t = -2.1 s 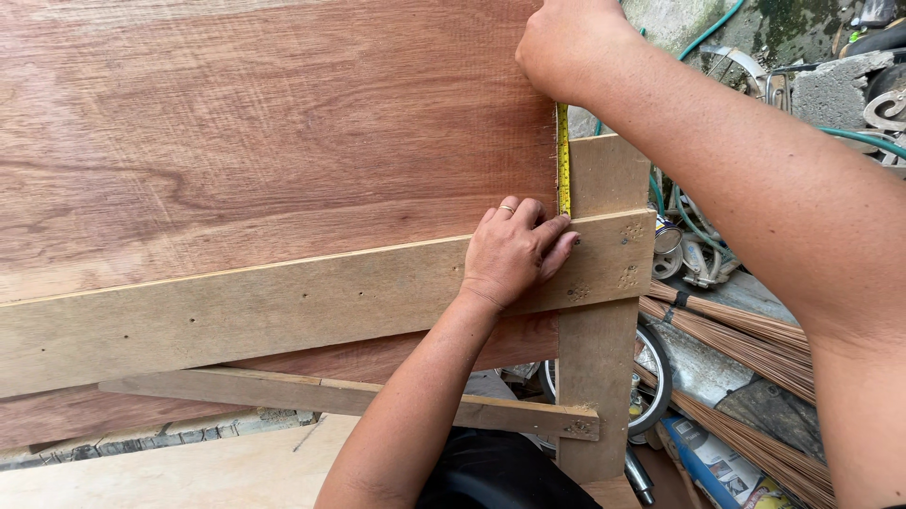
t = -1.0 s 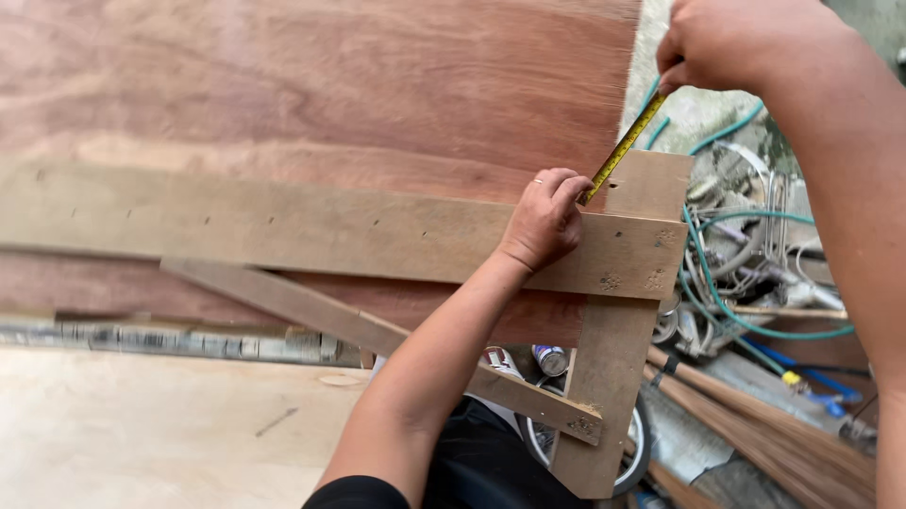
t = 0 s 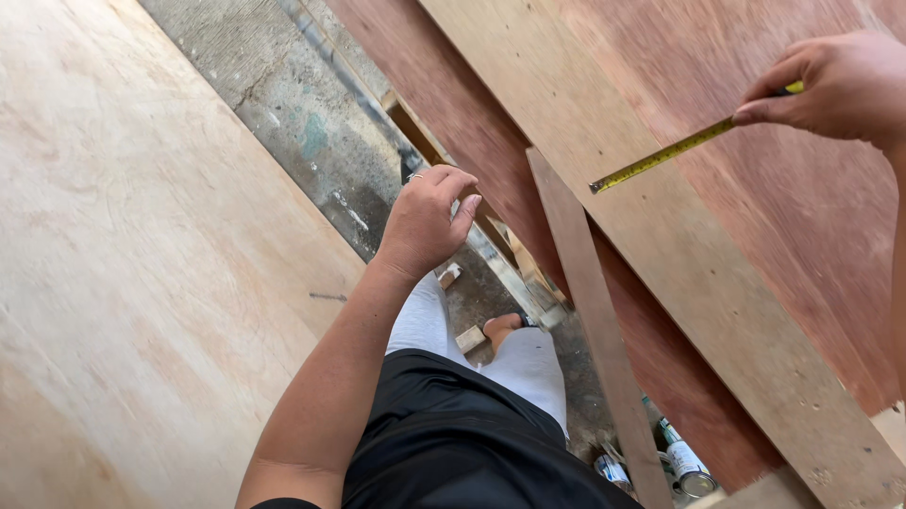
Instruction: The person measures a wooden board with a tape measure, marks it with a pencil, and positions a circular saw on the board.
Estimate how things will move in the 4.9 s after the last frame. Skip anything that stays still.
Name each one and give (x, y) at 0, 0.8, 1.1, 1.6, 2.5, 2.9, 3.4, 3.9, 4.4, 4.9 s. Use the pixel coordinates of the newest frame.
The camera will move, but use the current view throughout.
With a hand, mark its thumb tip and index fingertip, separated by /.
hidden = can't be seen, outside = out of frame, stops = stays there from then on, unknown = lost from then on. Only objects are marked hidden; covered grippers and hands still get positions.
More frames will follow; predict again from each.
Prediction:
yellow and black tape measure: (694, 140) outside outside outside outside outside outside outside outside outside
wooden T-square guide with diagonal brace: (566, 113) (566, 113) (557, 125) (544, 123) (539, 120) (541, 121) (544, 126) (541, 118) stops
left hand: (475, 198)/(475, 190) outside outside outside outside outside outside outside outside outside
right hand: (733, 115)/(753, 111) outside outside outside outside outside outside outside outside outside

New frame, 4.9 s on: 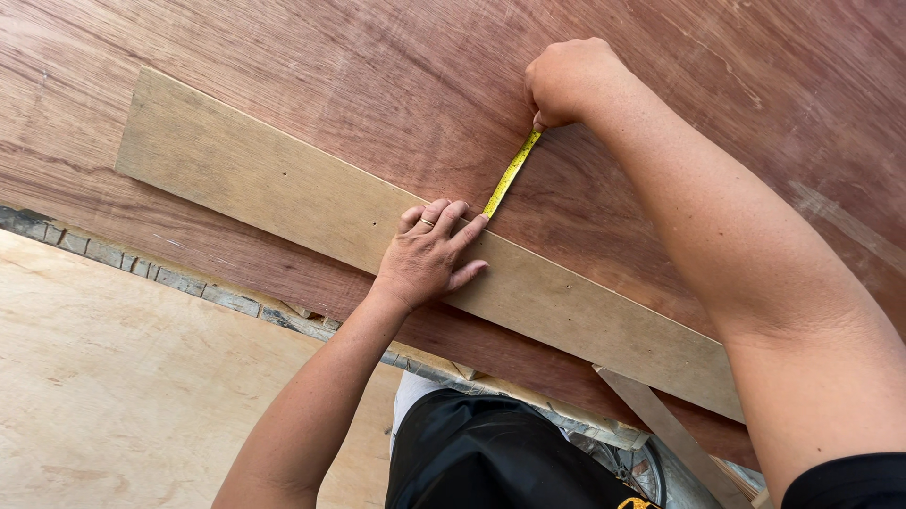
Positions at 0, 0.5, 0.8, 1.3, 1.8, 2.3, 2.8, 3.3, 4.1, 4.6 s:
left hand: (486, 262)/(484, 217) (484, 264)/(484, 218) (484, 265)/(483, 220) (432, 314)/(464, 213) (412, 305)/(463, 215) stops

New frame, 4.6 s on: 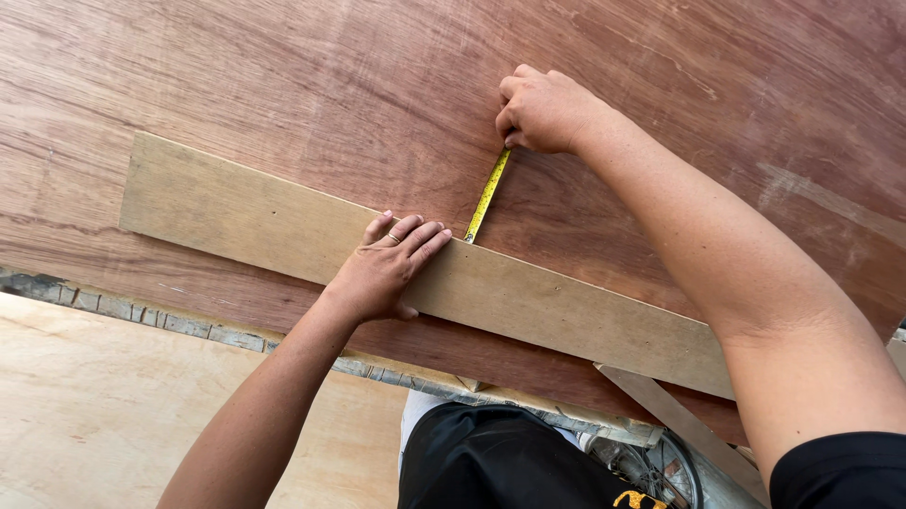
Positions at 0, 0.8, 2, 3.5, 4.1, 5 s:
yellow and black tape measure: (493, 184) (489, 183) (692, 355) (882, 504) (864, 450) (843, 337)
wooden T-square guide with diagonal brace: (576, 317) (575, 317) (570, 311) (689, 345) (690, 344) (660, 330)
left hand: (408, 319)/(447, 232) (405, 319)/(444, 231) (424, 324)/(453, 236) (746, 387)/(701, 336) (746, 389)/(709, 339) (718, 375)/(683, 324)
right hand: (509, 147)/(507, 139) (505, 147)/(502, 137) (705, 378)/(698, 384) outside (853, 471)/(843, 464) outside

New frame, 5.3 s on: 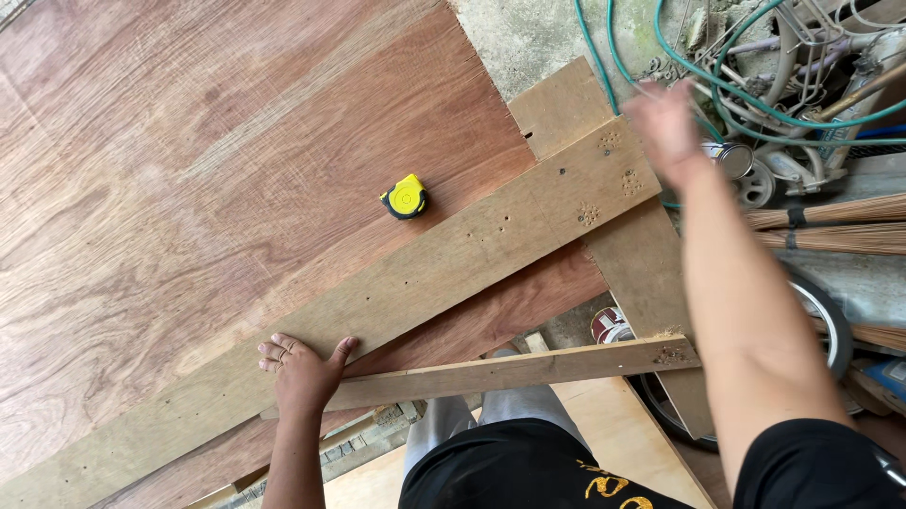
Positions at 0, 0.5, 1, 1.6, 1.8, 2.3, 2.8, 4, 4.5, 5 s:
yellow and black tape measure: (405, 198) (405, 198) (405, 198) (405, 198) (405, 198) (205, 317) (72, 458) (44, 345) (35, 343) (36, 343)
wooden T-square guide with diagonal brace: (309, 335) (318, 332) (320, 331) (276, 364) (270, 361) stops
left hand: (354, 337)/(271, 337) (355, 339)/(271, 338) (356, 337)/(272, 336) (340, 339)/(275, 335) (303, 353)/(266, 341) (185, 418)/(179, 402) (65, 469)/(68, 456) (74, 441)/(55, 442) (76, 439)/(62, 436) (80, 438)/(65, 436)
right hand: (697, 82)/(631, 86) (660, 92)/(594, 123) (653, 119)/(623, 121) (655, 112)/(651, 107) (425, 216)/(413, 181) (185, 334)/(180, 312) outside/(38, 485) (23, 298)/(29, 293) (18, 304)/(18, 299) (14, 304)/(24, 300)

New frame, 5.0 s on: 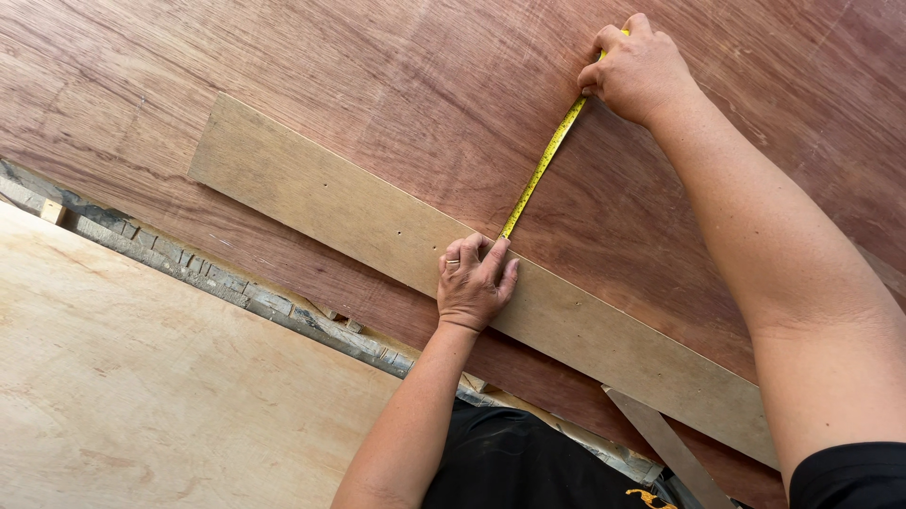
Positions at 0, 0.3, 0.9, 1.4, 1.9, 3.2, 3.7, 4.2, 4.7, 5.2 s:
yellow and black tape measure: (559, 136) (560, 134) (574, 136) (631, 212) (569, 335) (508, 475) (460, 442) (423, 428) (416, 375) (386, 308)
left hand: (513, 260)/(505, 242) (511, 260)/(504, 243) (511, 261)/(487, 231) (505, 259)/(488, 231) (494, 269)/(488, 236) (499, 459)/(490, 461) (443, 411)/(441, 413) (427, 405)/(427, 395) (418, 380)/(435, 349) (386, 317)/(402, 299)
right hand: (585, 85)/(588, 90) (581, 88)/(583, 89) (607, 89)/(609, 87) (661, 270)/(652, 267) (581, 382)/(570, 379) (494, 501)/(519, 451) (437, 450)/(474, 408) (389, 437)/(438, 400) (418, 436)/(456, 410) (414, 417)/(430, 396)

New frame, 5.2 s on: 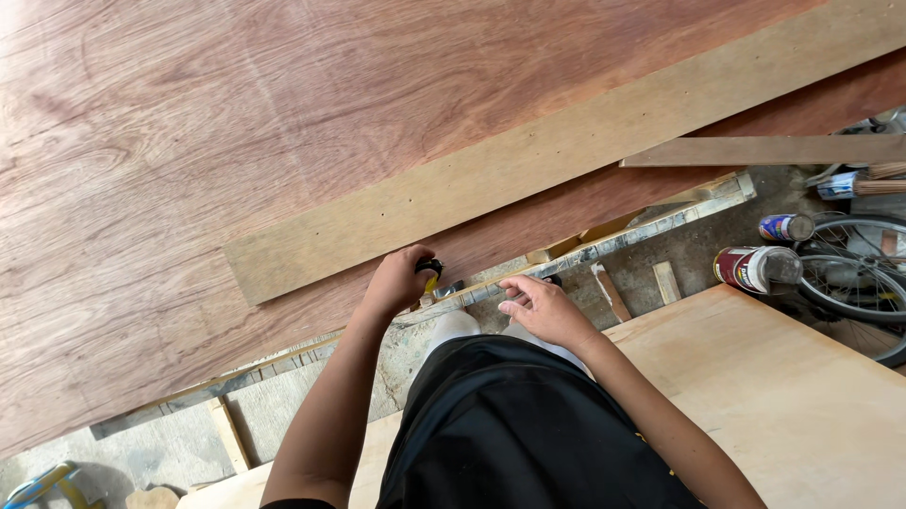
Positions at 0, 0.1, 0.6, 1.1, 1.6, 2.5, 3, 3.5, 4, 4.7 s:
yellow and black tape measure: (428, 273) (426, 274) (356, 304) (409, 350) (411, 301) (399, 278) stops
left hand: (431, 276)/(431, 257) (425, 272)/(429, 256) (365, 306)/(352, 290) (399, 356)/(385, 347) (416, 350)/(417, 338) (499, 334)/(466, 285) (333, 305)/(373, 259) (487, 370)/(448, 281) (449, 380)/(428, 374) (410, 362)/(391, 339)
right hand: (504, 307)/(502, 287) (503, 304)/(501, 286) (486, 307)/(481, 291) (456, 370)/(423, 342) (407, 297)/(400, 280) (400, 293)/(382, 311) (430, 412)/(362, 378) (411, 253)/(344, 295) (545, 315)/(535, 320) (496, 347)/(486, 333)

